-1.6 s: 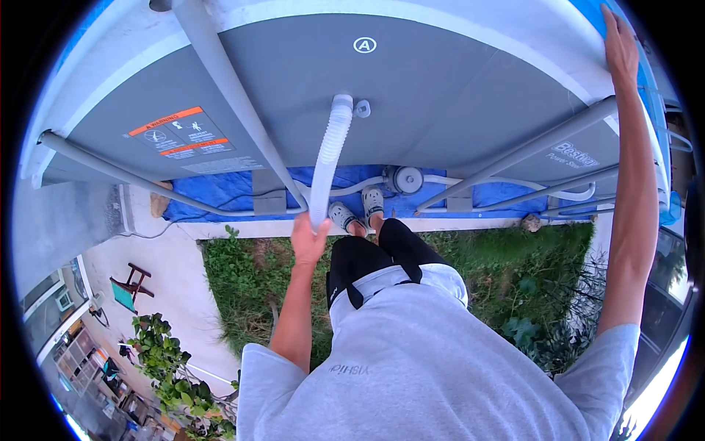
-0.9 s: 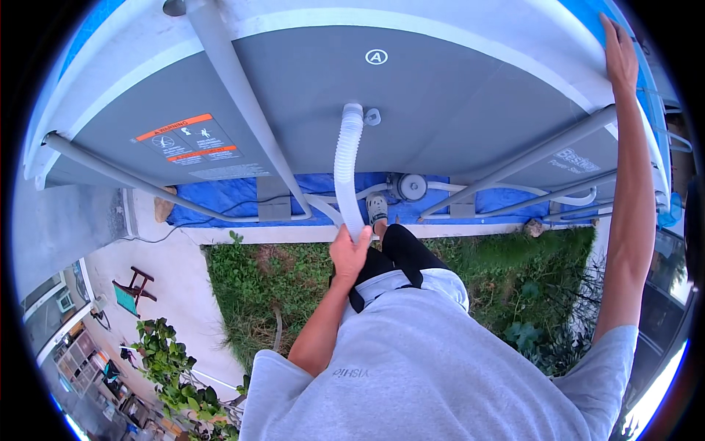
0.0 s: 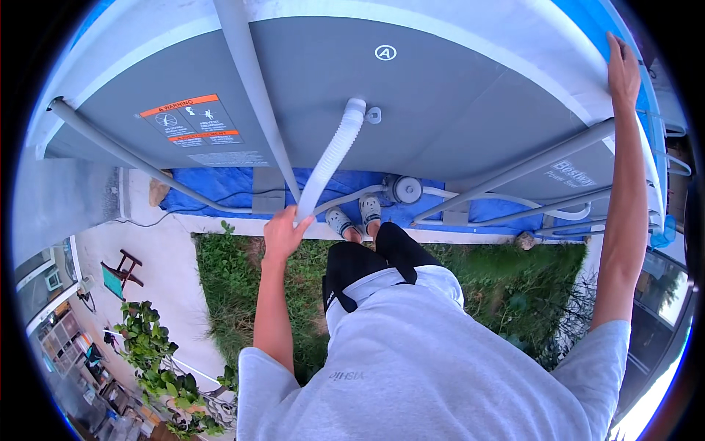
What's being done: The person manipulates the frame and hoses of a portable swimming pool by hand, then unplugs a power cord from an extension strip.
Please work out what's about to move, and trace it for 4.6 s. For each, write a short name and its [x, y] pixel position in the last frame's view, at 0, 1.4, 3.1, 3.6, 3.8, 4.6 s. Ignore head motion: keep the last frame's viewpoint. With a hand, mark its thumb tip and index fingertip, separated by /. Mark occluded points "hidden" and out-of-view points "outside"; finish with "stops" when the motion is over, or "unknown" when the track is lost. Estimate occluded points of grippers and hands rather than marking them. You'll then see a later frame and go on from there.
white corrugated pool hose: [322, 176] [332, 173] [331, 159] stops
left hand: [309, 216]/[298, 213] [327, 205]/[311, 195] [319, 200]/[315, 203] [316, 261]/[314, 256] [318, 265]/[314, 259] [328, 282]/[324, 275]

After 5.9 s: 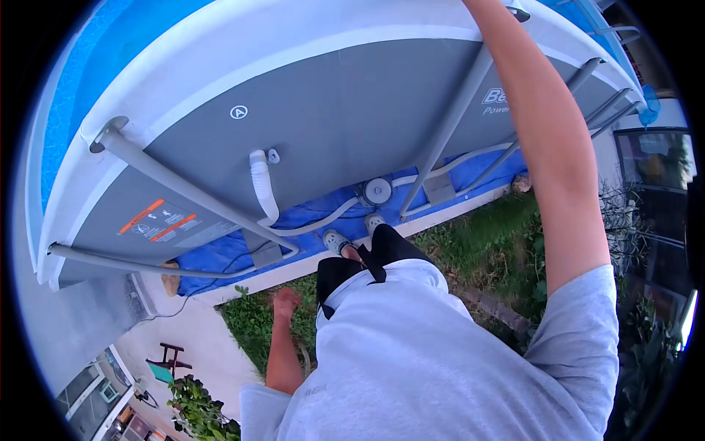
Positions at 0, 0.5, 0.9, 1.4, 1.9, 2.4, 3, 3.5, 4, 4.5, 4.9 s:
left hand: [294, 294]/[294, 290] [306, 294]/[306, 289] [298, 284]/[297, 278] [304, 293]/[302, 289] [304, 286]/[302, 282] [295, 281]/[294, 280] [306, 300]/[305, 296] [340, 329]/[335, 327] [279, 305]/[278, 304] [203, 297]/[202, 297] [187, 322]/[190, 322]
right hand: outside outside outside outside outside outside outside outside outside [89, 250]/[77, 244] [126, 287]/[124, 287]

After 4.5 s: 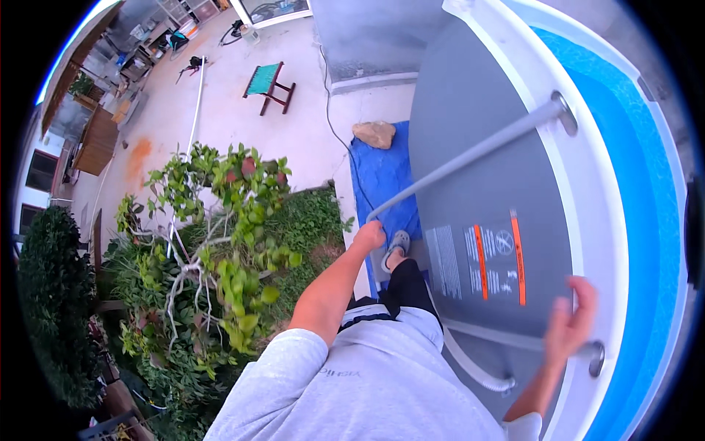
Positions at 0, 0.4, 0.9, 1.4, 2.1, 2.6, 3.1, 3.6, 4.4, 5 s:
left hand: [382, 235]/[379, 229] [349, 191]/[345, 190] [311, 157]/[309, 161] [282, 152]/[282, 156] [250, 112]/[251, 117] [229, 44]/[230, 48] [247, 24]/[249, 26] [266, 26]/[268, 28] [297, 31]/[300, 30] [310, 39]/[310, 45]
right hand: [565, 300]/[579, 282] [454, 189]/[451, 178] [422, 116]/[422, 114] [368, 75]/[368, 76] [358, 79]/[359, 81] [322, 55]/[322, 57] [279, 65]/[279, 67] [300, 37]/[302, 38] [332, 54]/[335, 54] [326, 44]/[328, 46]

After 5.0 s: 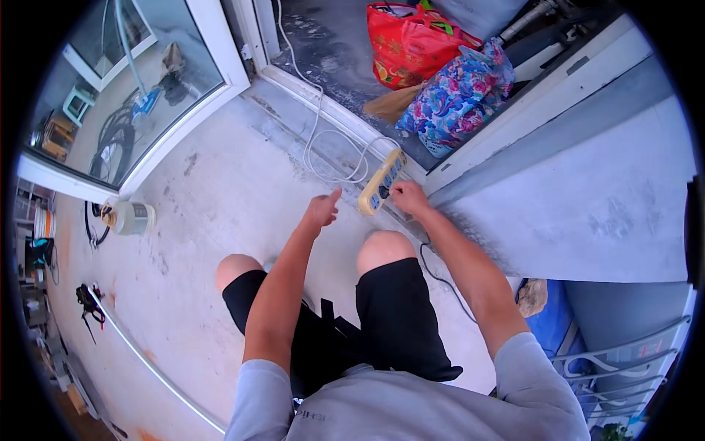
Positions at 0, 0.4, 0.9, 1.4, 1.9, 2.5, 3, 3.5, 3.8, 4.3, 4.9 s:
yellow power strip: [381, 182] [377, 185] [376, 189] [382, 189] [353, 183] [352, 198] [356, 203] [362, 212] stops
black power cord with plug: [383, 192] [381, 198] [373, 201] [374, 201] [385, 199] [377, 195] [380, 200] [390, 200] [382, 207] [378, 207] [376, 206]
left hand: [339, 194]/[334, 205] [369, 183]/[372, 196] [371, 186]/[370, 200] [371, 185]/[372, 197] [346, 179]/[347, 192] [336, 192]/[346, 210] [343, 199]/[349, 214] [349, 211]/[356, 223] [347, 216]/[359, 226] stops
right hand: [391, 192]/[392, 192] [387, 200]/[387, 202] [377, 207]/[384, 208] [379, 206]/[384, 206] [389, 204]/[393, 205] [379, 200]/[381, 200] [383, 205]/[385, 205] [393, 203]/[397, 204] [386, 211]/[391, 210] [383, 209]/[388, 208] [381, 207]/[387, 208]

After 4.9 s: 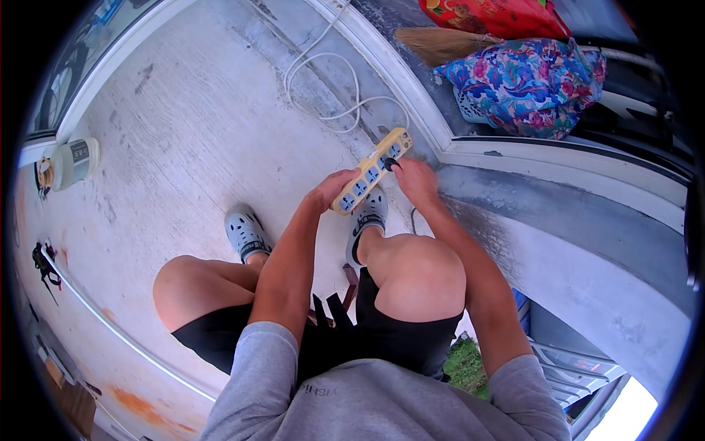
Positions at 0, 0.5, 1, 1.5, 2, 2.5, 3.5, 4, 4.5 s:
yellow power strip: [371, 171] [370, 171] [371, 168] [372, 166] [367, 164] [367, 164] [384, 166] [405, 168] [426, 196]
black power cord with plug: [391, 164] [387, 163] [383, 159] [382, 156] [382, 159] [378, 155] [387, 159] [402, 170] [419, 204]
left hand: [357, 169]/[364, 180] [357, 168]/[365, 180] [356, 170]/[363, 181] [354, 170]/[361, 179] [356, 167]/[361, 175] [355, 168]/[361, 177] [348, 174]/[339, 177] [334, 147]/[333, 140] [337, 113]/[344, 98]
right hand: [396, 168]/[402, 168] [395, 167]/[399, 168] [391, 167]/[396, 170] [387, 167]/[391, 169] [390, 172]/[400, 172] [382, 167]/[391, 171] [378, 173]/[380, 175] [362, 166]/[372, 166] [378, 243]/[379, 239]

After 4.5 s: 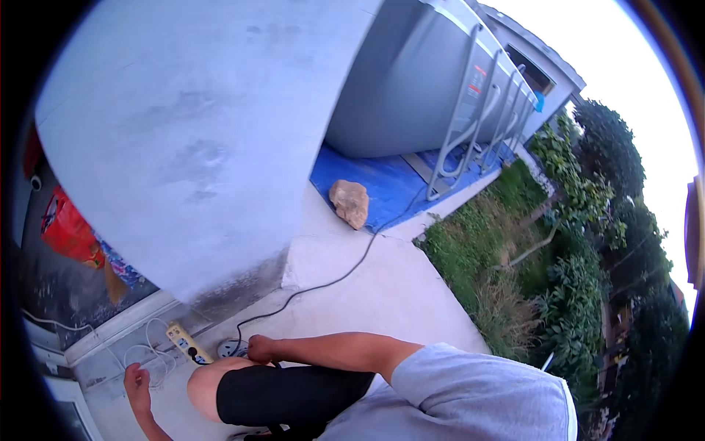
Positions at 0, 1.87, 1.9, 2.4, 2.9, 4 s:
left hand: [148, 374]/[141, 365] [153, 392]/[141, 379] stops

